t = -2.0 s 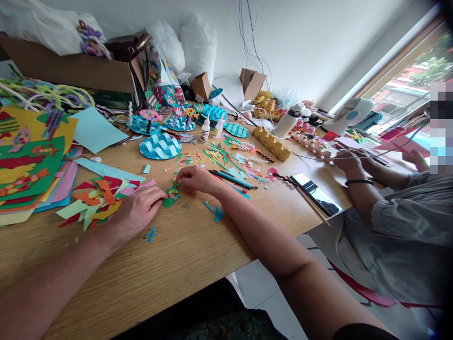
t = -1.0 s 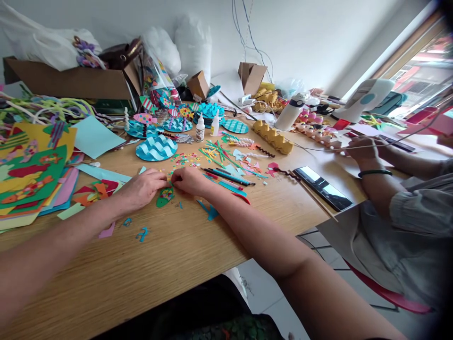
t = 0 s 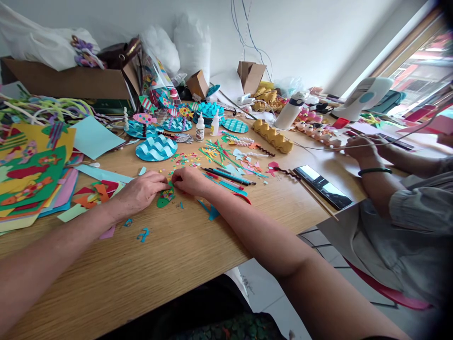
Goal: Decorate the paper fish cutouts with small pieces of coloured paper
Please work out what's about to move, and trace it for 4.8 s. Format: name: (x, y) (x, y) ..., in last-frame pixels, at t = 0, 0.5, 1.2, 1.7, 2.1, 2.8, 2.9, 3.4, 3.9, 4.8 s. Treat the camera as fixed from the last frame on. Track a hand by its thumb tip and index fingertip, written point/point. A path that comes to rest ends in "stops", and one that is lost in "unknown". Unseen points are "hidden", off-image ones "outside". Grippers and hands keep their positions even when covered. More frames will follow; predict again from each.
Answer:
left hand: (160, 188)/(172, 190) (159, 186)/(172, 189) (158, 186)/(172, 189) (160, 185)/(172, 191) (159, 186)/(172, 191) (159, 185)/(171, 190) (160, 186)/(171, 191) (160, 186)/(171, 191) (153, 188)/(163, 194) (149, 197)/(164, 198)

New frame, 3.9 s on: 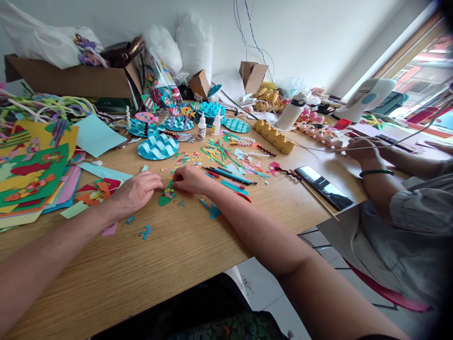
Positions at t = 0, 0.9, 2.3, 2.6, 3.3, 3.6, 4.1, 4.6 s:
left hand: (155, 186)/(165, 192) (151, 195)/(166, 197) (162, 186)/(175, 189) (162, 186)/(175, 190) (160, 184)/(172, 189) (155, 182)/(165, 186) (154, 196)/(165, 202) (154, 199)/(165, 200)
right hand: (175, 184)/(175, 184) (173, 185)/(175, 184) (177, 184)/(175, 184) (175, 184)/(175, 184) (175, 183)/(175, 184) (177, 182)/(175, 182) (180, 175)/(177, 174) (191, 159)/(193, 163)

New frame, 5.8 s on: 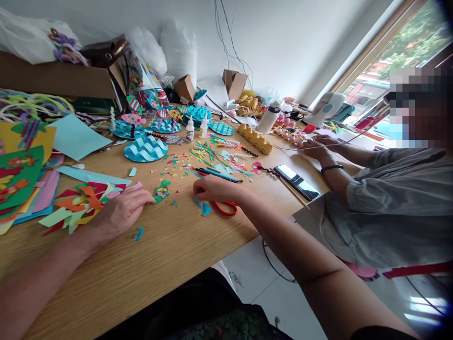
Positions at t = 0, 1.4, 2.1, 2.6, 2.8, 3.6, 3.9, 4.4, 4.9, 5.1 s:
tiny yellow paper strip: hidden hidden hidden hidden hidden hidden (183, 157) (174, 156) (172, 161) (173, 160)
left hand: (145, 202)/(154, 203) (145, 200)/(154, 198) (146, 202)/(155, 201) (146, 202)/(155, 202) (146, 201)/(154, 202) (146, 201)/(153, 201) (145, 201)/(153, 200) (153, 178)/(156, 176) (175, 162)/(174, 164) (176, 162)/(175, 164)
right hand: (198, 198)/(197, 199) (176, 164)/(173, 164) (176, 156)/(172, 157) (185, 151)/(181, 152) (181, 155)/(178, 155) (183, 158)/(182, 157) (185, 156)/(185, 156) (173, 155)/(177, 158) (172, 159)/(175, 162) (175, 159)/(176, 162)

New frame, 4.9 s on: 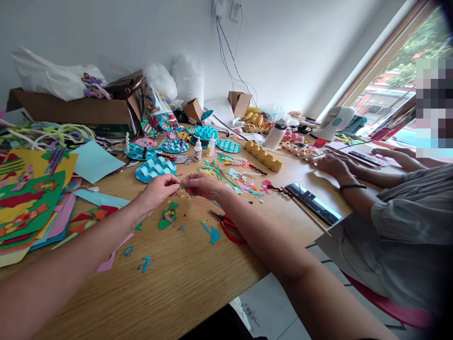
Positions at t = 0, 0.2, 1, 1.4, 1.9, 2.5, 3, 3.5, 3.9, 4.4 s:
tiny yellow paper strip: (180, 184) (181, 183) (187, 181) (187, 181) (184, 188) (183, 190) (175, 195) (171, 199) (170, 200) (168, 201)
left hand: (183, 186)/(182, 187) (184, 186)/(183, 187) (192, 185)/(191, 187) (189, 186)/(186, 187) (187, 188)/(183, 193) (185, 191)/(184, 194) (178, 197)/(175, 202) (172, 203)/(171, 206) (173, 204)/(171, 208) (168, 205)/(167, 209)
right hand: (180, 183)/(183, 185) (183, 183)/(184, 184) (186, 182)/(188, 186) (188, 182)/(188, 184) (184, 189)/(185, 189) (183, 191)/(184, 192) (176, 197)/(178, 199) (176, 198)/(173, 201) stops

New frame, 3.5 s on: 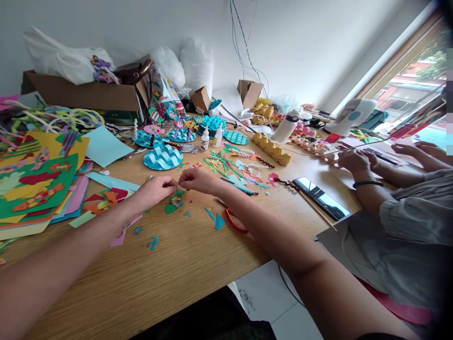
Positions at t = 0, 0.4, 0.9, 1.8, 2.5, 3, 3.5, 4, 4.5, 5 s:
tiny yellow paper strip: (178, 185) (177, 186) (175, 187) (173, 193) (174, 192) (174, 193) (174, 194) (174, 193) stops
left hand: (180, 189)/(178, 192) (180, 189)/(178, 193) (175, 191)/(174, 195) (169, 206)/(173, 206) (168, 205)/(173, 203) (167, 205)/(173, 204) (166, 204)/(173, 204) (167, 205)/(173, 205) (172, 193)/(173, 195) (175, 193)/(174, 194)
right hand: (183, 185)/(180, 187) (181, 186)/(180, 190) (181, 186)/(179, 190) (177, 192)/(175, 195) (179, 190)/(176, 195) (178, 193)/(175, 196) (177, 193)/(176, 195) (178, 192)/(177, 194) (173, 191)/(174, 193) (177, 188)/(174, 189)

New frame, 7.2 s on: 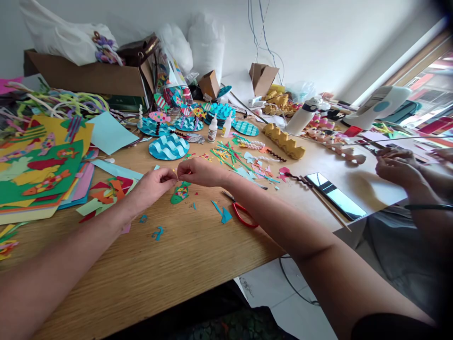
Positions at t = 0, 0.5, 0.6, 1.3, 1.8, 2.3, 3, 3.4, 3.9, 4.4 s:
left hand: (179, 180)/(178, 183) (178, 193)/(180, 192) (177, 192)/(179, 191) (178, 192)/(181, 190) (178, 191)/(181, 190) (178, 186)/(178, 183) (184, 181)/(183, 183) stops

